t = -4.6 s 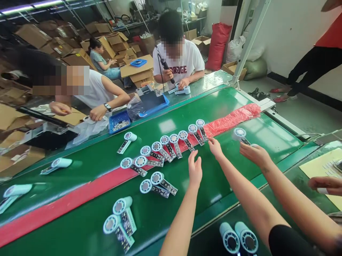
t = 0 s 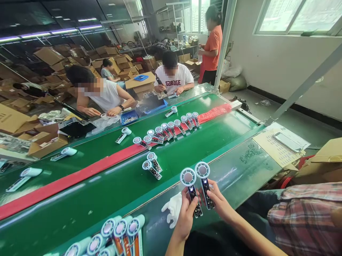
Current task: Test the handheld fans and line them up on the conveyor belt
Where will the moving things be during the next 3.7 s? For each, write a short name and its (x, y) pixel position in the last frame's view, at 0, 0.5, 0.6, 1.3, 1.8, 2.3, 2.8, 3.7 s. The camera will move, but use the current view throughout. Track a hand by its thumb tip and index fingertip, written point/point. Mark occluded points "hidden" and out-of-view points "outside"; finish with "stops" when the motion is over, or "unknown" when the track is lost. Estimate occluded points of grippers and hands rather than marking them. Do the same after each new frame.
light blue handheld fan with exposed circuit board: (191, 188) (191, 190) (190, 189) (190, 191) (190, 190) (191, 187) (202, 172) (202, 172)
light blue handheld fan with exposed circuit board: (205, 182) (206, 183) (206, 183) (205, 183) (205, 183) (205, 181) (211, 172) hidden
light blue handheld fan with exposed circuit board: (151, 169) (151, 169) (151, 169) (151, 169) (151, 169) (151, 169) (151, 169) (123, 154)
light blue handheld fan with exposed circuit board: (154, 161) (154, 161) (154, 161) (154, 161) (154, 161) (154, 161) (154, 161) (137, 150)
left hand: (195, 196)/(192, 186) (195, 201)/(192, 189) (195, 200)/(192, 188) (194, 201)/(191, 187) (193, 201)/(189, 188) (195, 195)/(192, 186) (204, 171)/(205, 173) (168, 165)/(166, 167)
right hand: (208, 190)/(204, 182) (209, 191)/(205, 182) (209, 192)/(205, 182) (208, 192)/(204, 182) (208, 192)/(203, 183) (207, 188)/(204, 180) (211, 170)/(210, 173) (165, 160)/(165, 162)

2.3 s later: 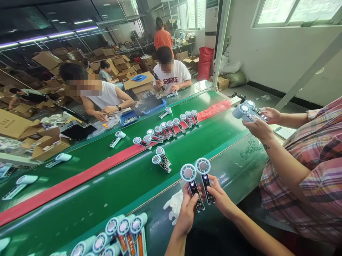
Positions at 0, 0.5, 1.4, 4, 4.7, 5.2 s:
light blue handheld fan with exposed circuit board: (192, 184) (203, 169) stops
light blue handheld fan with exposed circuit board: (206, 178) (212, 169) hidden (212, 175) stops
light blue handheld fan with exposed circuit board: (161, 163) (161, 163) (138, 158) hidden hidden hidden
light blue handheld fan with exposed circuit board: (163, 156) (163, 156) (154, 153) (180, 208) (187, 209) (187, 207)
left hand: (196, 193)/(193, 183) (205, 168)/(206, 170) (169, 163)/(167, 166) (177, 200)/(175, 190) (176, 202)/(170, 190) (178, 207)/(171, 190)
right hand: (208, 185)/(204, 177) (212, 167)/(211, 170) (165, 159)/(166, 160) (194, 185)/(192, 180) (195, 191)/(190, 178) (197, 190)/(189, 178)

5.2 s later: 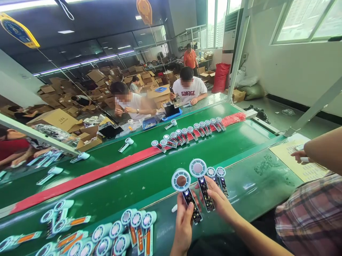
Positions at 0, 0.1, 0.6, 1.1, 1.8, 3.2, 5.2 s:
light blue handheld fan with exposed circuit board: (186, 193) (187, 193) (187, 193) (188, 193) (186, 192) (189, 193) (201, 188)
right hand: (207, 188)/(200, 178) (207, 188)/(200, 178) (208, 192)/(201, 179) (206, 192)/(200, 179) (207, 188)/(200, 179) (207, 192)/(201, 179) (225, 178)/(222, 182)

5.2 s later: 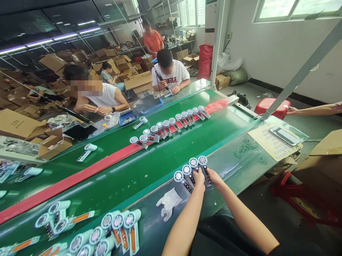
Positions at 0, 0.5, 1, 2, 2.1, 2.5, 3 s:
light blue handheld fan with exposed circuit board: hidden (205, 165) (217, 172) (299, 217) (288, 214) (244, 194) (234, 212)
light blue handheld fan with exposed circuit board: (205, 168) (216, 165) (250, 175) (299, 199) (296, 200) (261, 187) (249, 199)
right hand: (206, 168)/(204, 172) (217, 166)/(214, 167) (251, 176)/(239, 173) (303, 213)/(269, 190) (301, 214)/(268, 190) (265, 201)/(248, 187) (256, 205)/(246, 201)

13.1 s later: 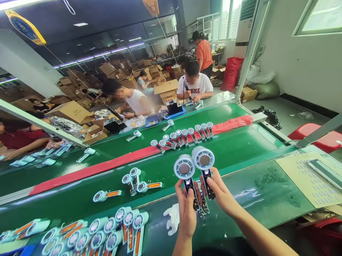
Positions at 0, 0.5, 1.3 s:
right hand: (207, 177)/(202, 172) (206, 182)/(203, 179) (208, 180)/(203, 178)

